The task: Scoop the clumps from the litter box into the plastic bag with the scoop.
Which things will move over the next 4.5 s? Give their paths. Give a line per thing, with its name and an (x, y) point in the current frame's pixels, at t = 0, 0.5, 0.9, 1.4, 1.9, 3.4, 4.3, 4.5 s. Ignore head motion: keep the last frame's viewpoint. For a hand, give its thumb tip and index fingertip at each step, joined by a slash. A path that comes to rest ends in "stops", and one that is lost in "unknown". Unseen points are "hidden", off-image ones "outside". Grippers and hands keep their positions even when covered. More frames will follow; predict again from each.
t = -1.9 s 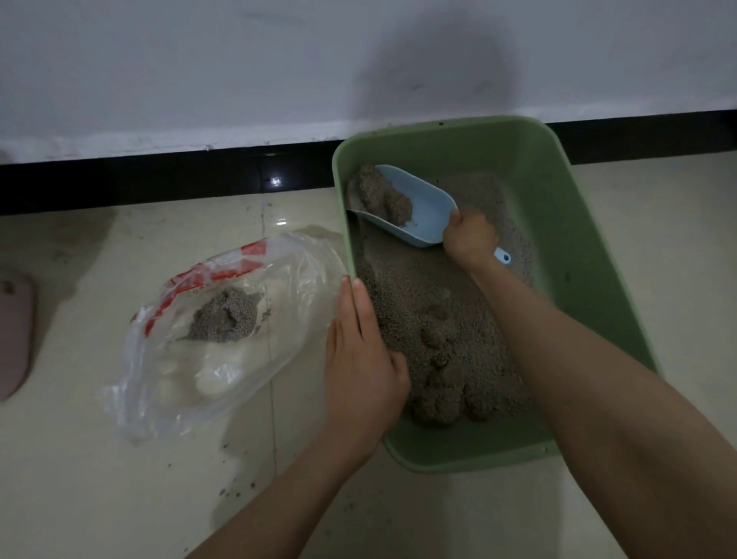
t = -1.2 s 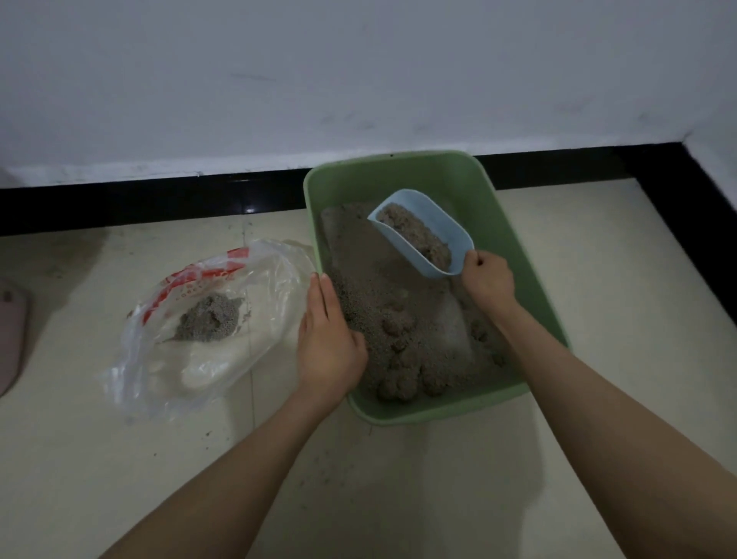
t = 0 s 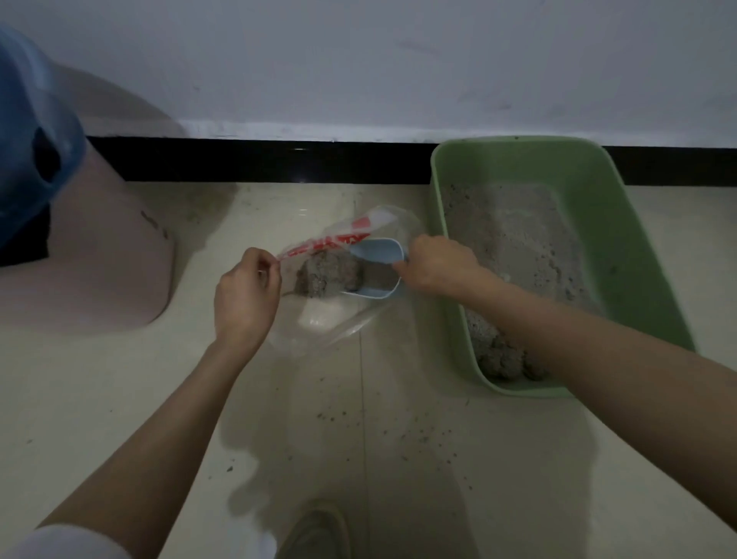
light blue plastic scoop: (375, 267) (469, 242) (605, 296) (552, 292) (541, 287) (361, 290) (535, 264) (600, 297)
left hand: (272, 260)/(271, 262) (319, 282)/(324, 259) (462, 294)/(437, 261) (460, 278)/(434, 252) (459, 278)/(436, 252) (270, 287)/(264, 284) (356, 283)/(355, 259) (435, 302)/(429, 273)
right hand: (398, 257)/(410, 265) (515, 244)/(529, 260) (654, 290)/(665, 306) (588, 276)/(606, 288) (580, 280)/(594, 300) (398, 273)/(410, 295) (594, 274)/(598, 303) (658, 293)/(664, 315)

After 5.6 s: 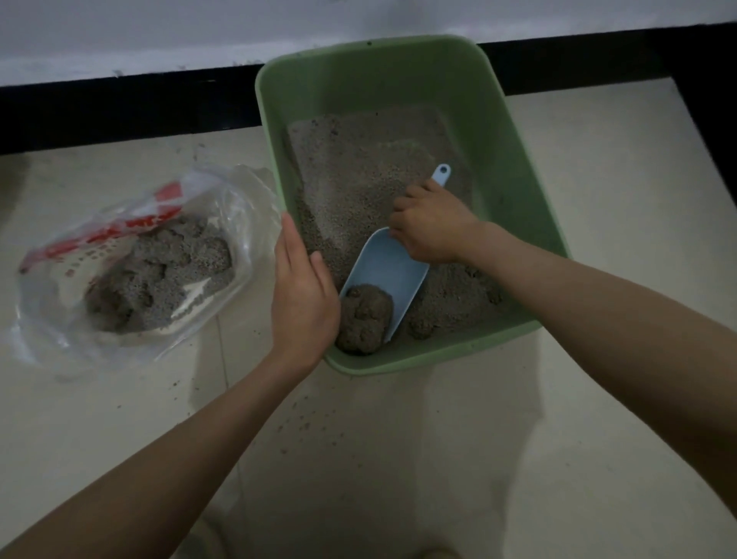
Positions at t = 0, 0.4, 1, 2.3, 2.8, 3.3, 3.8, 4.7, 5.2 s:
light blue plastic scoop: (389, 274) (391, 284) (415, 200) (136, 293) (162, 260) (413, 220) (470, 279) (395, 304) (420, 240)
left hand: (315, 247)/(282, 209) (313, 253)/(282, 208) (314, 265)/(280, 210) (19, 247)/(30, 229) (38, 272)/(26, 236) (267, 307)/(261, 268) (316, 255)/(286, 207) (307, 254)/(280, 212) (307, 265)/(277, 212)
right hand: (389, 224)/(392, 219) (401, 241)/(419, 255) (465, 197)/(475, 223) (177, 269)/(194, 283) (207, 245)/(217, 250) (458, 208)/(492, 252) (500, 236)/(516, 232) (433, 281)/(452, 297) (471, 250)/(481, 271)

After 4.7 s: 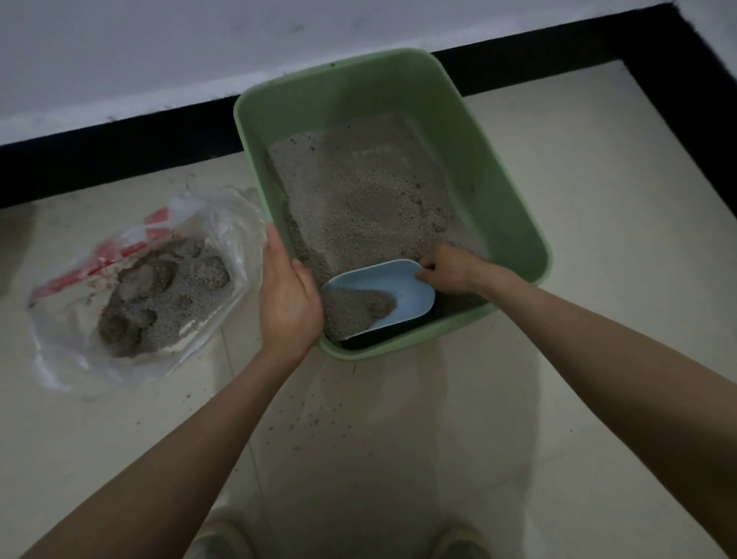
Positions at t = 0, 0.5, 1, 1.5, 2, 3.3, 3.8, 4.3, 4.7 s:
light blue plastic scoop: (385, 296) (399, 233) (401, 167) (246, 256) (129, 263) (374, 282) (336, 193) (400, 179) (345, 178)
clear plastic bag with red print: (150, 293) (150, 293) (150, 293) (166, 289) (158, 290) (146, 288) stops
left hand: (296, 257)/(266, 222) (297, 267)/(264, 222) (294, 254)/(280, 227) (91, 298)/(70, 262) (34, 262)/(47, 262) (288, 243)/(262, 217) (286, 246)/(271, 220) (287, 248)/(266, 221) (283, 221)/(249, 165)
right hand: (418, 270)/(435, 282) (447, 236)/(458, 253) (451, 195)/(470, 217) (304, 251)/(318, 276) (157, 245)/(176, 252) (413, 264)/(433, 281) (361, 190)/(364, 199) (423, 166)/(448, 187) (360, 175)/(373, 198)

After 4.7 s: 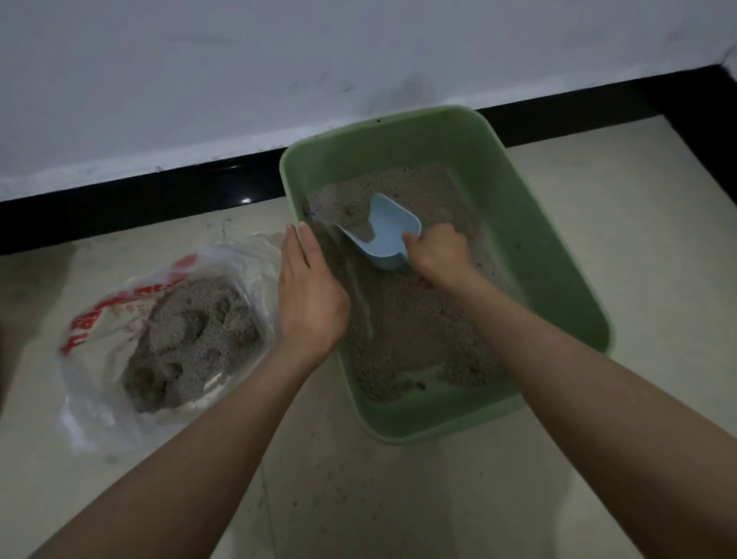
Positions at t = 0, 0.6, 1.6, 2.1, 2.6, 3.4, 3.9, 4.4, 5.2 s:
light blue plastic scoop: (387, 233) (420, 225) (421, 192) (449, 230) (255, 314) (126, 342) (399, 288) (482, 360) (424, 363)
left hand: (323, 277)/(293, 221) (317, 276)/(289, 223) (321, 277)/(292, 221) (328, 262)/(304, 230) (109, 375)/(64, 321) (53, 357)/(61, 338) (263, 362)/(267, 329) (355, 362)/(342, 299) (351, 365)/(337, 301)
right hand: (403, 231)/(414, 253) (452, 245)/(449, 263) (451, 221)/(440, 240) (498, 266)/(505, 299) (321, 315)/(335, 353) (168, 351)/(185, 328) (447, 295)/(467, 325) (513, 320)/(550, 329) (480, 352)/(464, 353)

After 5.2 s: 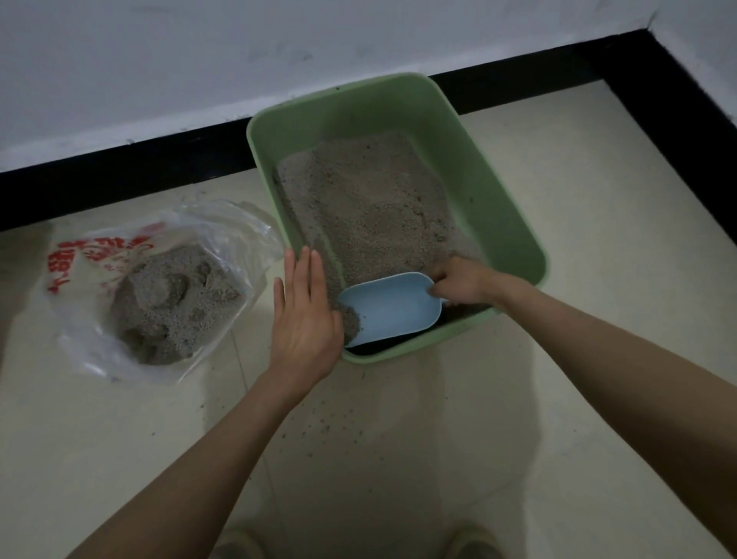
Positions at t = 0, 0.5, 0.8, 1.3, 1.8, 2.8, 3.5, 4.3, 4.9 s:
light blue plastic scoop: (391, 307) (381, 279) (389, 244) (295, 228) (151, 275) (518, 239) (502, 259) (478, 249) (430, 183)
left hand: (324, 306)/(307, 249) (325, 304)/(295, 251) (327, 306)/(295, 251) (183, 329)/(171, 289) (104, 347)/(50, 309) (370, 291)/(347, 250) (367, 297)/(345, 265) (336, 275)/(319, 239) (317, 253)/(294, 208)
right hand: (438, 291)/(427, 296) (427, 276)/(422, 281) (436, 254)/(432, 266) (346, 228)/(354, 253) (181, 260)/(185, 242) (528, 205)/(551, 203) (532, 238)/(547, 246) (516, 254)/(518, 261) (453, 199)/(452, 210)

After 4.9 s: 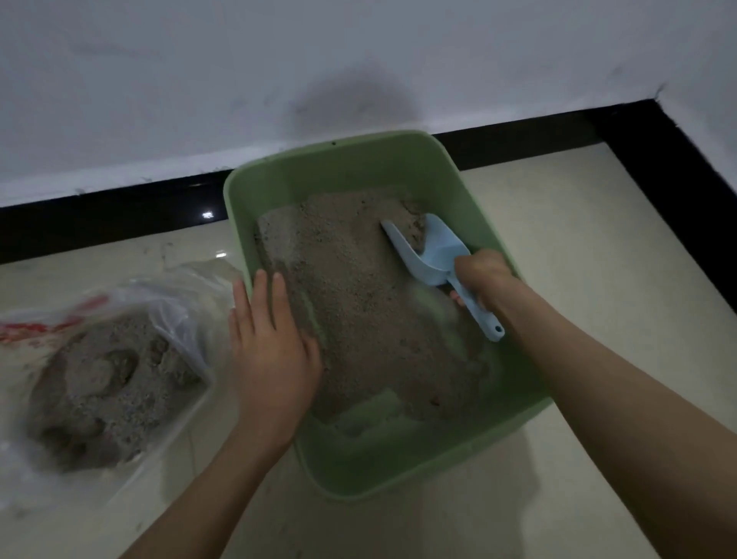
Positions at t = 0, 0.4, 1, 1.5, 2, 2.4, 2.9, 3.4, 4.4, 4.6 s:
light blue plastic scoop: (431, 251) (406, 225) (412, 215) (412, 214) (417, 202) (399, 210) (399, 208) (415, 230) (102, 400) (33, 418)
left hand: (297, 335)/(273, 282) (299, 335)/(275, 282) (297, 338)/(277, 284) (298, 336)/(277, 285) (296, 333)/(275, 282) (298, 341)/(278, 286) (297, 339)/(277, 286) (292, 328)/(243, 276) (23, 462)/outside outside
right hand: (456, 271)/(454, 283) (421, 249)/(429, 254) (428, 255)/(425, 251) (429, 249)/(427, 245) (434, 239)/(426, 231) (429, 235)/(424, 233) (428, 238)/(415, 235) (457, 263)/(441, 270) (138, 371)/(174, 372) (92, 385)/(99, 416)

